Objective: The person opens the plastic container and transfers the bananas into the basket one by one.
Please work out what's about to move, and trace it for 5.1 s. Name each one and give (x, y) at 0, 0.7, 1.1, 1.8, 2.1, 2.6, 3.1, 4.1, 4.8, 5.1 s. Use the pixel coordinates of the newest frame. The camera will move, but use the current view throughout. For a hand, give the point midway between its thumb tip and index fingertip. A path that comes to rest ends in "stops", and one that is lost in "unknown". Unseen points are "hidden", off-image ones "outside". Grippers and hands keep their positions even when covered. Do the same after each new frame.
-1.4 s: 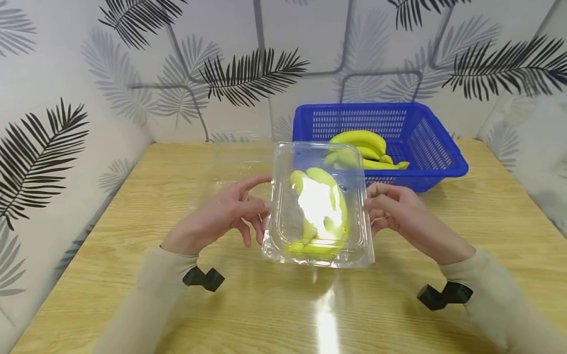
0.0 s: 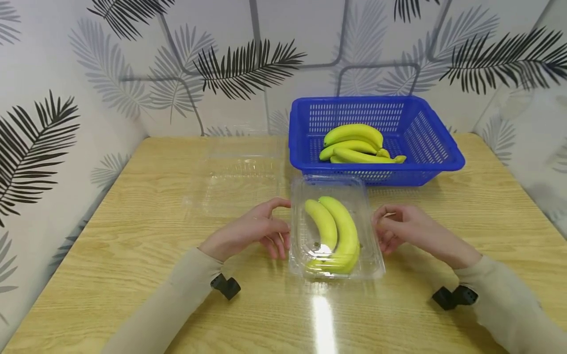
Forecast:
clear plastic clamshell container: (336, 229) (342, 230) (343, 231) (344, 229) (343, 228) (346, 233) (344, 236) (349, 236) (354, 239) (355, 238)
bunch of yellow bananas: (335, 235) (346, 244) stops
left hand: (294, 214) (303, 230) (306, 237) (304, 237) (302, 240) (303, 241) (300, 241) (304, 247) stops
right hand: (369, 222) (334, 249) (327, 250) (317, 242) (314, 240) (315, 253) (318, 250) (370, 241) (458, 209) (472, 217)

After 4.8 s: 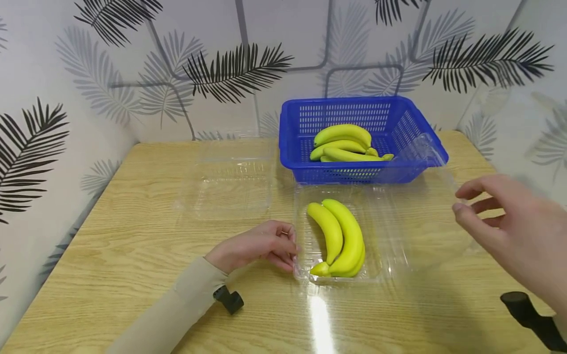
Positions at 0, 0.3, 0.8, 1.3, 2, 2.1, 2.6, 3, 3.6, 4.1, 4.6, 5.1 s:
bunch of yellow bananas: (339, 238) (339, 238) (339, 238) (339, 238) (339, 238) (339, 238) (339, 238) (339, 238) (339, 238) (329, 233) (329, 232) (332, 225)
right hand: (443, 200) (457, 208) (453, 223) (443, 230) (428, 221) (429, 220) (424, 204) (388, 201) (347, 215) (338, 215) (337, 212) (337, 205)

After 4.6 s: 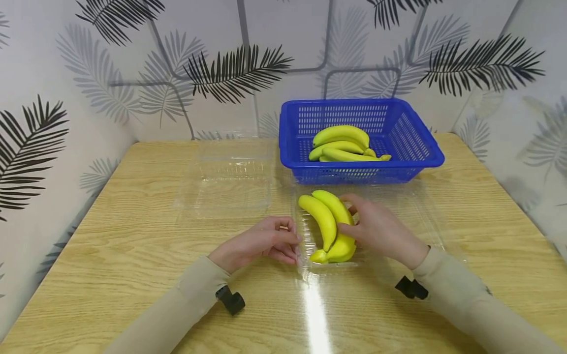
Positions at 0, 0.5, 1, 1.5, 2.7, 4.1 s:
bunch of yellow bananas: (332, 226) (335, 220) (340, 212) (342, 205) (359, 112) (343, 142)
right hand: (336, 211) (336, 204) (343, 197) (346, 192) (366, 106) (351, 130)

